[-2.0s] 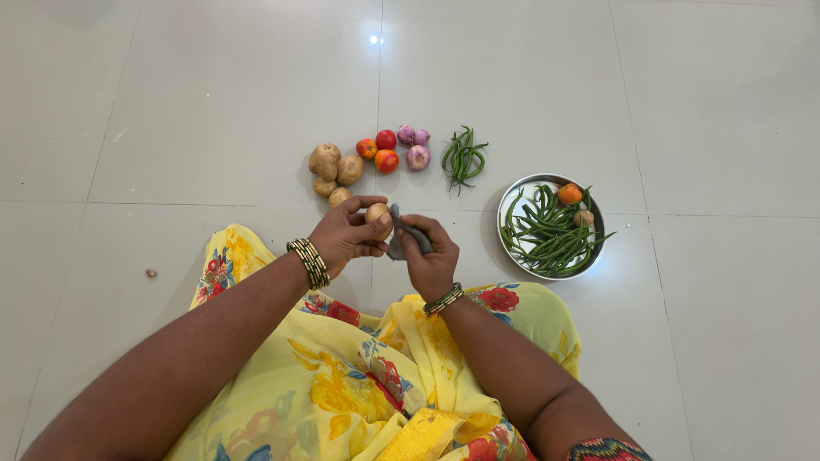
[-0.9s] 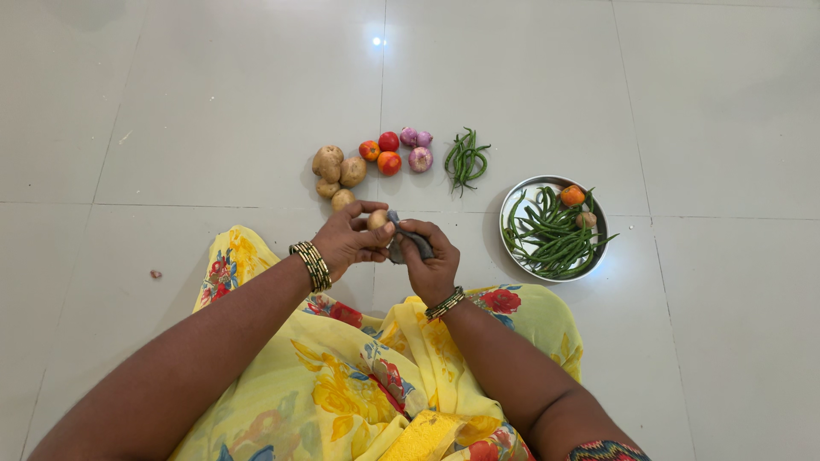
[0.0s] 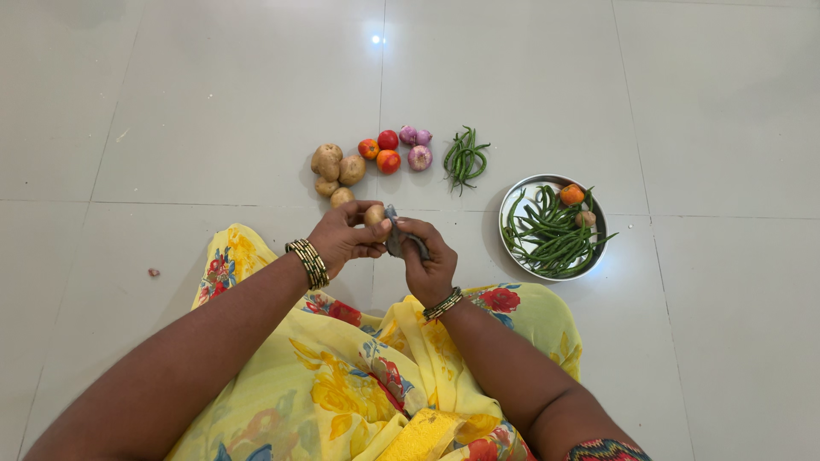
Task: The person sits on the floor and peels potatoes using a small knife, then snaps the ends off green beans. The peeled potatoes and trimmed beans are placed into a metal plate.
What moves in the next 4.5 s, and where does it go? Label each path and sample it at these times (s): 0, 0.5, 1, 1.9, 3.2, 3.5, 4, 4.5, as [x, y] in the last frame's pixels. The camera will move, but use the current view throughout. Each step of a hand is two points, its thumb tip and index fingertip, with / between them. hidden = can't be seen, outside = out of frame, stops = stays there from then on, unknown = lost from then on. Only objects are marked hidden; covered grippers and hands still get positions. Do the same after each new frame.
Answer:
right hand: [409, 241]/[403, 226] [405, 241]/[399, 222] [406, 242]/[398, 221] [396, 243]/[392, 215] [399, 245]/[403, 205] stops

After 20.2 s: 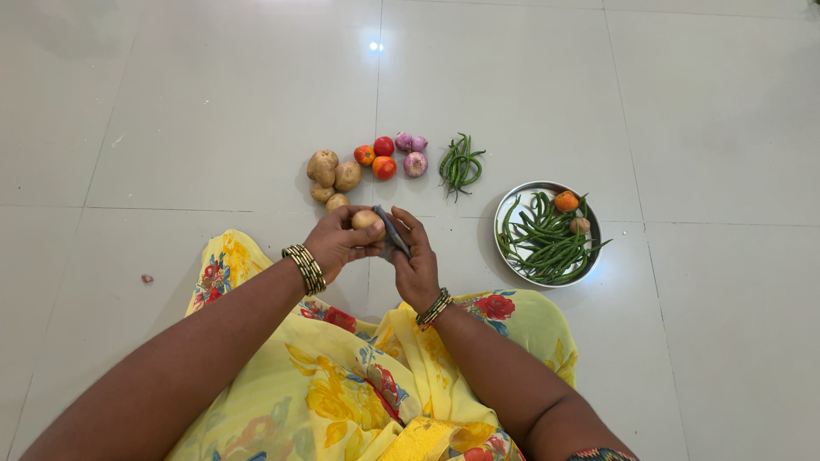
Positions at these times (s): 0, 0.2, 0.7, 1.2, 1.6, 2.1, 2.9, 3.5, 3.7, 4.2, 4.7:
brown potato: [368, 224] [361, 223] [370, 229] [367, 219] [367, 220] [362, 221] [363, 222] [374, 231] [370, 221] [383, 222] [252, 151]
small grey cloth: [391, 233] [387, 233] [391, 232] [388, 238] [389, 236] [389, 234] [390, 234] [394, 234] [393, 232] [400, 226] [459, 212]
left hand: [378, 223]/[372, 212] [374, 224]/[368, 214] [381, 230]/[377, 217] [374, 219]/[366, 207] [379, 225]/[372, 209] [377, 225]/[365, 210] [378, 229]/[365, 208] [385, 234]/[377, 215] [381, 221]/[370, 210] [384, 212]/[388, 211] [245, 146]/[255, 138]
right hand: [396, 252]/[395, 210] [395, 252]/[394, 212] [395, 251]/[394, 209] [395, 254]/[395, 210] [394, 254]/[393, 210] [396, 253]/[395, 212] [396, 252]/[395, 211] [396, 252]/[397, 211] [400, 249]/[401, 209] [402, 245]/[405, 205] [470, 229]/[477, 190]

